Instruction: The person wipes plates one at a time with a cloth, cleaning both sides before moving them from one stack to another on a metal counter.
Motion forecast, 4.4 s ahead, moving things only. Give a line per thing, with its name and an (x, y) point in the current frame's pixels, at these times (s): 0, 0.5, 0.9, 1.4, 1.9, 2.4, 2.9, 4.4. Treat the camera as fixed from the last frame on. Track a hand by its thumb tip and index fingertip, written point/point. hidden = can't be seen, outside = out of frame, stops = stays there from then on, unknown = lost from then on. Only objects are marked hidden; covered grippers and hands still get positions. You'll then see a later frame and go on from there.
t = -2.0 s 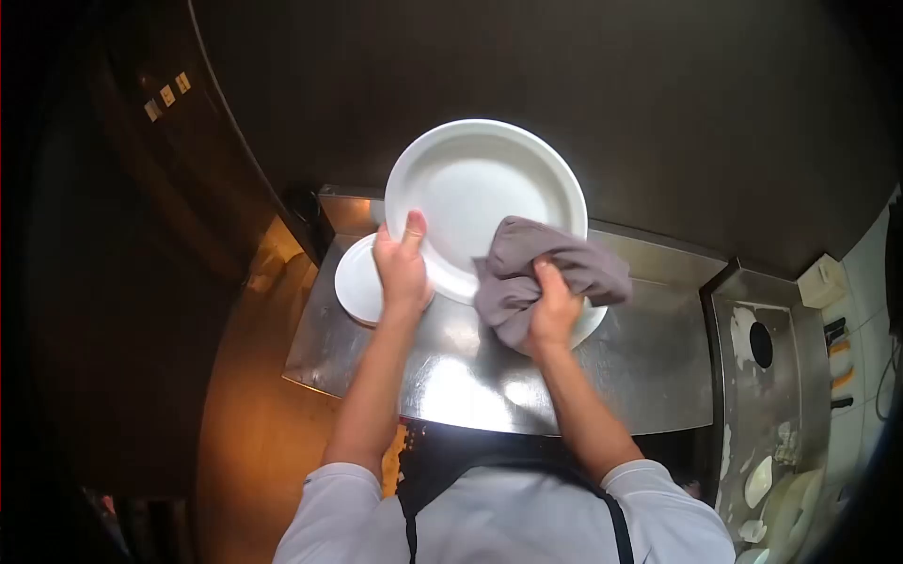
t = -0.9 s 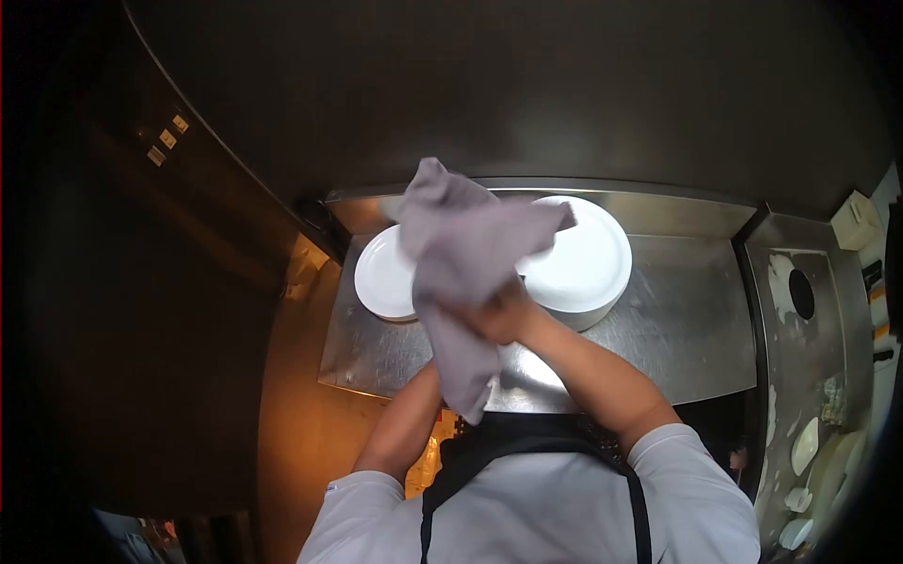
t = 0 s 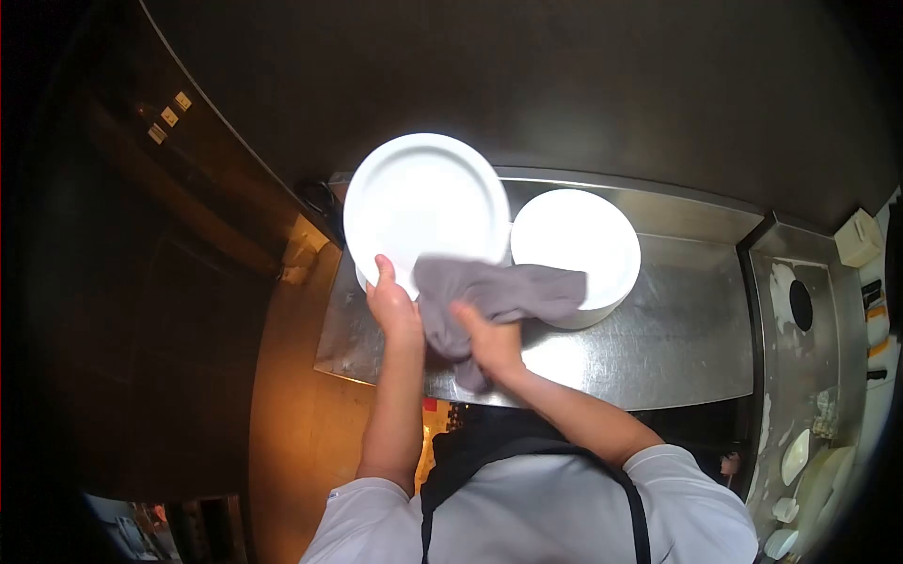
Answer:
gray-purple cloth: (485, 300) (498, 336) (531, 323) (579, 241) (552, 253) (533, 259) (585, 219) (581, 273)
round white plate: (426, 219) (379, 289) (401, 258) stops
left hand: (378, 253)/(380, 250) (357, 312)/(353, 307) (385, 296)/(368, 306) (462, 280)/(430, 265) (566, 303)/(511, 251) (566, 300)/(530, 258) (564, 301)/(549, 280) (562, 300)/(513, 248)
right hand: (456, 307)/(470, 289) (485, 345)/(489, 319) (539, 328)/(536, 295) (615, 209)/(627, 197) (597, 277)/(568, 248) (545, 268)/(529, 245) (608, 239)/(612, 222) (602, 293)/(595, 262)

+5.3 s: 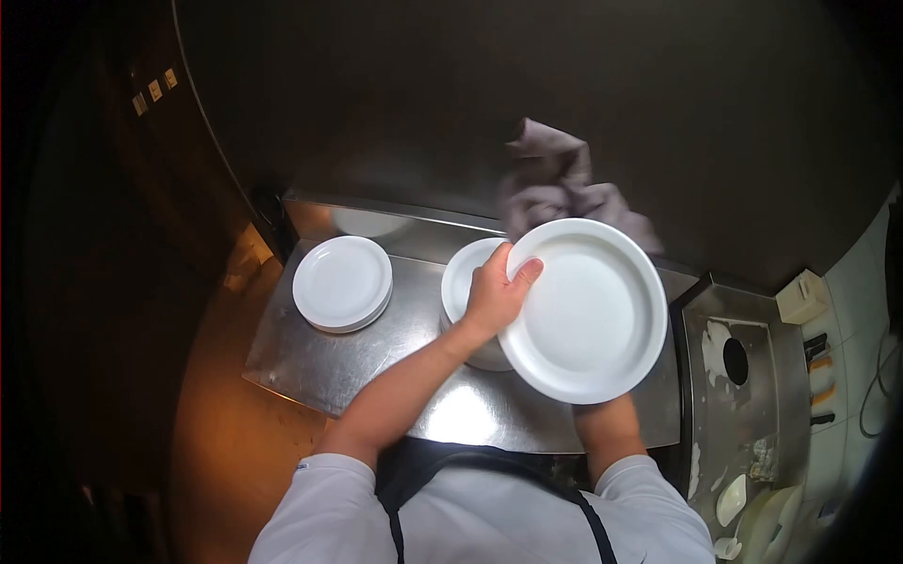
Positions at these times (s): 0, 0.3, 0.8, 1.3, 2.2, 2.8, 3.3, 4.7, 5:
gray-purple cloth: (557, 188) (594, 292) (562, 254) (474, 287) (458, 290) (391, 376) (408, 367) (448, 300) (514, 271)
round white plate: (581, 310) (502, 283) (470, 308) (439, 221) (415, 230) (341, 277) (322, 302) (342, 279) (342, 279)
left hand: (539, 262)/(530, 257) (450, 245)/(446, 248) (416, 264)/(412, 266) (366, 237)/(359, 228) (306, 235)/(327, 220) (298, 300)/(301, 295) (300, 323)/(289, 322) (479, 334)/(473, 304) (488, 338)/(437, 287)
right hand: (603, 271)/(588, 253) (599, 282)/(599, 241) (517, 274)/(537, 228) (491, 263)/(503, 245) (474, 265)/(472, 248) (388, 370)/(385, 355) (413, 360)/(411, 346) (478, 329)/(472, 297) (517, 286)/(523, 258)

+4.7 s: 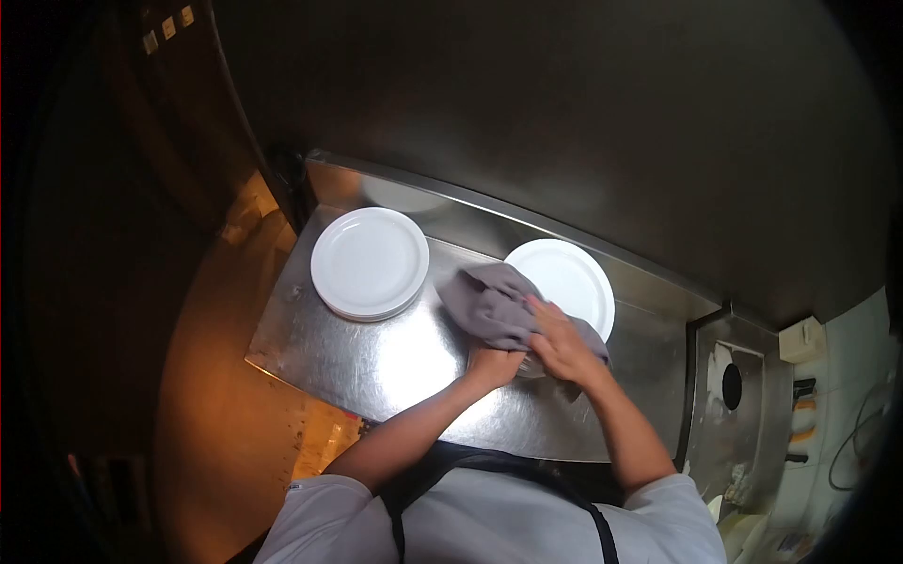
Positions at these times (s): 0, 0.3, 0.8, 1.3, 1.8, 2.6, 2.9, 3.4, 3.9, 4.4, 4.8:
gray-purple cloth: (499, 306) (566, 280) (512, 342) (682, 232) (563, 287) (524, 259) (531, 331) (613, 296) (594, 217) (579, 413) (488, 244)
round white plate: (559, 293) (559, 293) (559, 293) (559, 293) (559, 293) (559, 293) (559, 293) (569, 292) (634, 313) (549, 296) (570, 348)
left hand: (524, 343)/(520, 309) (536, 350)/(488, 289) (530, 369)/(514, 310) (539, 370)/(489, 288) (537, 367)/(488, 288) (539, 367)/(488, 290) (530, 367)/(489, 291) (539, 267)/(517, 255) (593, 267)/(585, 264) (497, 257)/(490, 253) (524, 289)/(515, 284)
right hand: (530, 342)/(525, 305) (568, 297)/(577, 267) (549, 374)/(546, 343) (740, 236)/(724, 215) (557, 336)/(581, 279) (529, 301)/(536, 263) (552, 374)/(548, 335) (611, 312)/(625, 289) (638, 325)/(632, 297) (588, 357)/(581, 316) (572, 339)/(565, 304)

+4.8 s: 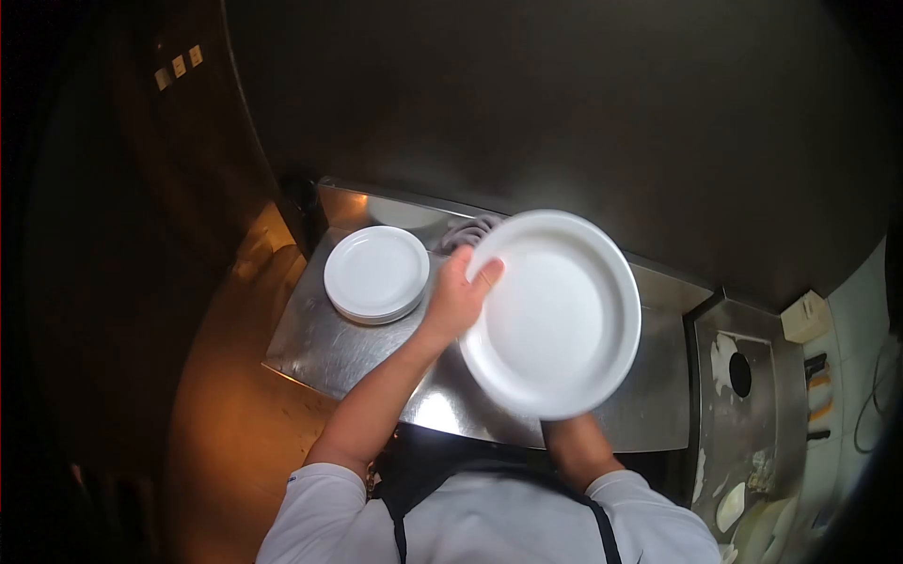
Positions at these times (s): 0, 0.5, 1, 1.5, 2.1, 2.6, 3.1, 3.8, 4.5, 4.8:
gray-purple cloth: (471, 233) (585, 276) (560, 278) (465, 360) (520, 339) (570, 293) (563, 291) (557, 280) (590, 300) (588, 301)
round white plate: (549, 314) (502, 216) (482, 219) (354, 279) (366, 276) (377, 268) stops
left hand: (500, 261)/(495, 262) (426, 203)/(430, 194) (413, 210)/(423, 202) (330, 301)/(332, 297) (349, 304)/(339, 302) (448, 309)/(411, 286) (520, 330)/(478, 297) (530, 338)/(480, 296) (512, 299)/(485, 274) (508, 276)/(489, 257)
right hand: (549, 305)/(543, 281) (558, 280)/(568, 263) (535, 271)/(536, 261) (442, 370)/(447, 341) (492, 351)/(505, 318) (560, 294)/(578, 269) (575, 315)/(579, 288) (566, 298)/(578, 268) (595, 330)/(604, 304) (588, 311)/(592, 299)

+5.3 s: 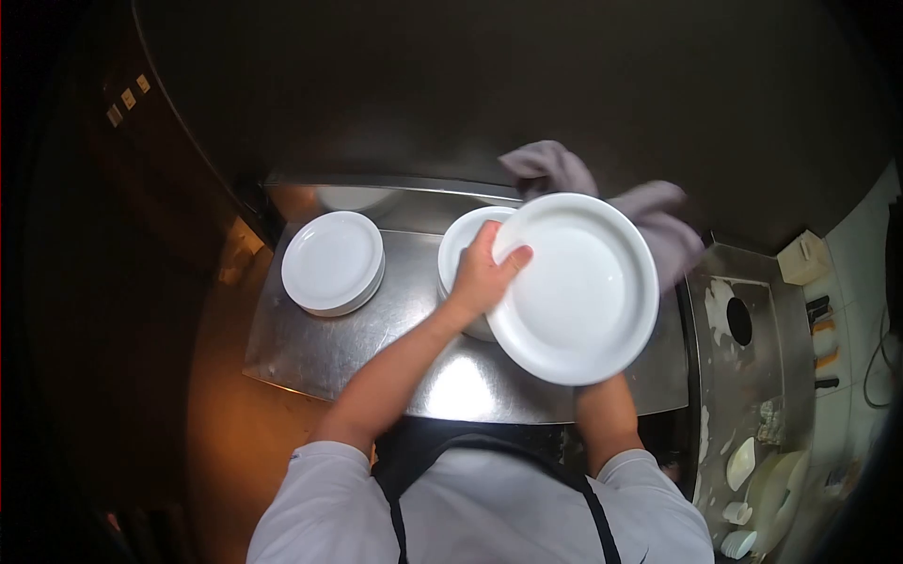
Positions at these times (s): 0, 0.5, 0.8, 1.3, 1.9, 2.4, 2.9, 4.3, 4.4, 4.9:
gray-purple cloth: (621, 204) (501, 195) (514, 286) (495, 266) (395, 366) (424, 349) (533, 276) (485, 232) (510, 232) (513, 236)
round white plate: (571, 289) (522, 324) (431, 216) (418, 227) (315, 260) (308, 282) (331, 259) stops
left hand: (530, 249)/(514, 236) (476, 272)/(467, 260) (365, 226)/(350, 227) (323, 245)/(339, 225) (284, 292)/(282, 285) (291, 305)/(281, 299) (308, 289)/(281, 303) (474, 300)/(433, 269) (472, 300)/(432, 269) (491, 315)/(431, 269)
right hand: (600, 265)/(587, 244) (551, 241)/(543, 225) (473, 284)/(476, 263) (490, 250)/(492, 235) (398, 383)/(390, 359) (415, 372)/(416, 342) (539, 273)/(541, 253) (499, 257)/(497, 227) (517, 260)/(519, 233) (524, 264)/(523, 230)

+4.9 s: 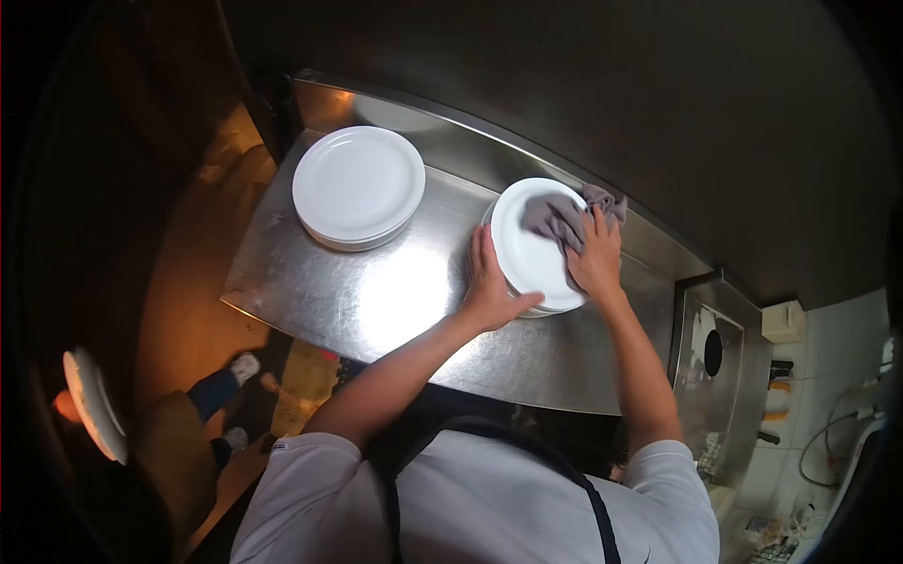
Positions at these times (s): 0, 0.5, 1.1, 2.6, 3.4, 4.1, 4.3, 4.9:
gray-purple cloth: (570, 216) (546, 281) (652, 249) (608, 243) (561, 163) (674, 176) (588, 101) (646, 236)
round white plate: (543, 244) (543, 244) (602, 227) (512, 212) (495, 220) (528, 259) (538, 270) (569, 172)
left hand: (534, 294)/(484, 227) (517, 291)/(484, 221) (567, 197)/(545, 187) (490, 217)/(503, 218) (496, 216)/(503, 205) (476, 219)/(484, 208) (506, 216)/(507, 209) (418, 131)/(427, 114)
right hand: (572, 247)/(583, 214) (562, 316)/(560, 272) (673, 254)/(670, 220) (553, 300)/(556, 257) (533, 224)/(519, 204) (590, 248)/(597, 202) (579, 182)/(560, 161) (631, 222)/(631, 213)

